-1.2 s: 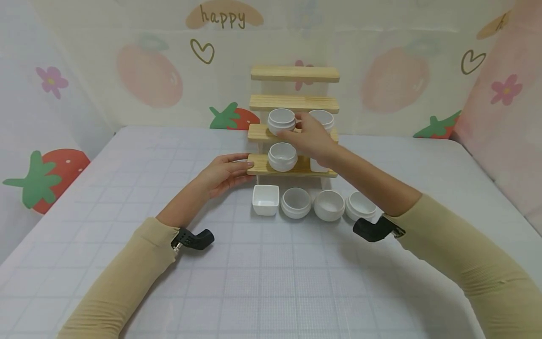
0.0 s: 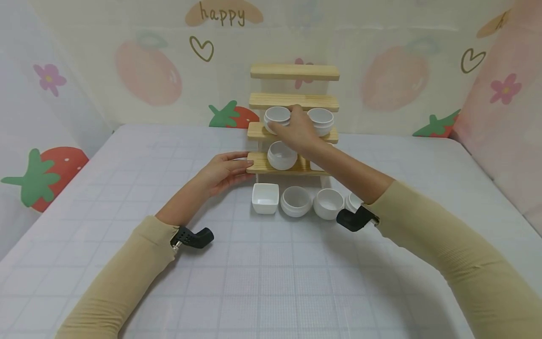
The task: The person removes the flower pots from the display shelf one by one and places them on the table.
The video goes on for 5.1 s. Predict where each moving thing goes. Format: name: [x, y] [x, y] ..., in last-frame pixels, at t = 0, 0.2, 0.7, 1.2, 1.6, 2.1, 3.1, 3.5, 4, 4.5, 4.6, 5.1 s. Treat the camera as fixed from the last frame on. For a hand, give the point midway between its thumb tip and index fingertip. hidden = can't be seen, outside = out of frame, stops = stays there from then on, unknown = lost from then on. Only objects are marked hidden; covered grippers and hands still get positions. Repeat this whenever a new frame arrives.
round white ceramic pot: [278, 120] [277, 120] [276, 120] [275, 121] [273, 121] [273, 123] [278, 128] [279, 130] [279, 138] [277, 146] [277, 147] [277, 158]
right hand: [275, 121] [274, 121] [272, 119] [271, 120] [269, 120] [267, 122] [272, 127] [273, 129] [273, 137] [272, 144] [272, 146] [273, 156]

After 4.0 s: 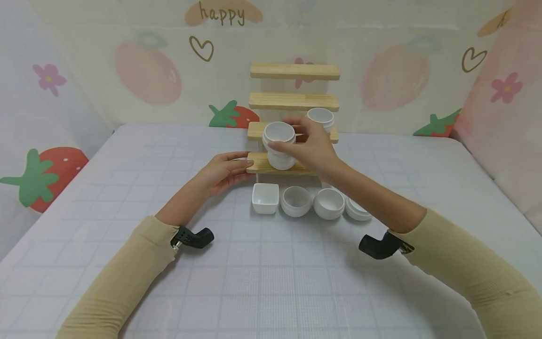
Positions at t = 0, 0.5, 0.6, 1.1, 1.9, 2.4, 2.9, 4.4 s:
round white ceramic pot: [279, 137] [277, 146] [277, 147] [277, 158] [273, 179] [271, 193] [271, 204] [271, 216]
right hand: [273, 137] [272, 144] [272, 146] [273, 156] [268, 177] [266, 190] [267, 200] [267, 211]

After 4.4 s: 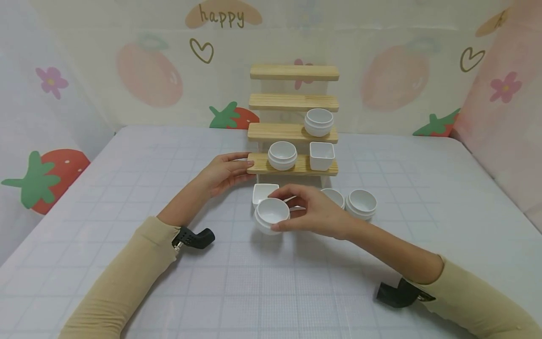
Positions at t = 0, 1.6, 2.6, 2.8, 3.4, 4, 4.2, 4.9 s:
round white ceramic pot: [272, 216] [269, 228] stops
right hand: [268, 211] [266, 224] [266, 223] [267, 223] [272, 219] [278, 206] [280, 200] [283, 178]

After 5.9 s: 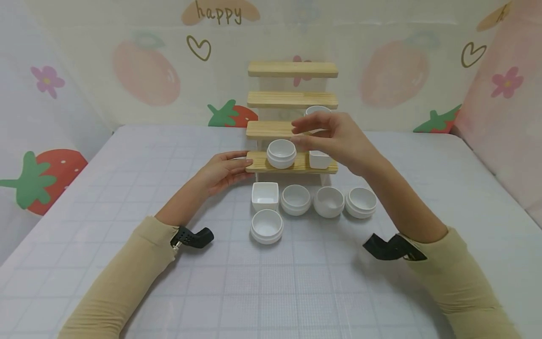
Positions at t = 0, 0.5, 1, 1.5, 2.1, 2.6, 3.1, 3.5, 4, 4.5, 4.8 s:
right hand: [290, 137] [303, 119] [318, 108] [324, 107] [322, 114] [319, 117] stops

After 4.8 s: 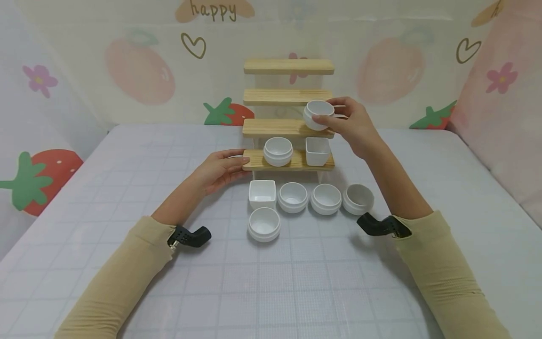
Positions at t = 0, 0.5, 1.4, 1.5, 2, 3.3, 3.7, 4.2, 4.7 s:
round white ceramic pot: [318, 115] [316, 115] [320, 125] [320, 125] [320, 137] [315, 170] [313, 182] [312, 192] [306, 201]
right hand: [313, 115] [309, 115] [313, 124] [312, 126] [311, 137] [308, 168] [307, 179] [305, 189] [301, 197]

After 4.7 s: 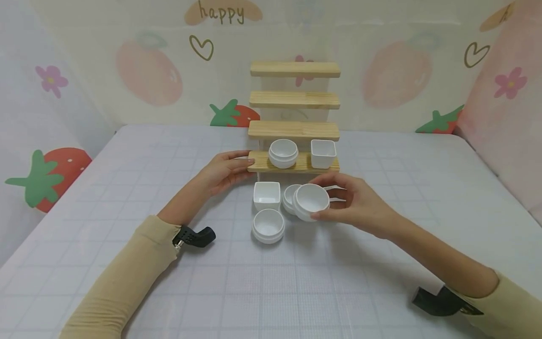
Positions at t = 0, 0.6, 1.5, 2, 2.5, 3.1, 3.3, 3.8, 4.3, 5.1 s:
round white ceramic pot: [311, 202] [307, 213] [303, 224] [300, 225] stops
right hand: [305, 199] [301, 208] [298, 219] [295, 221] [296, 224] [296, 226] [296, 225] [298, 222] [301, 209] [296, 186]

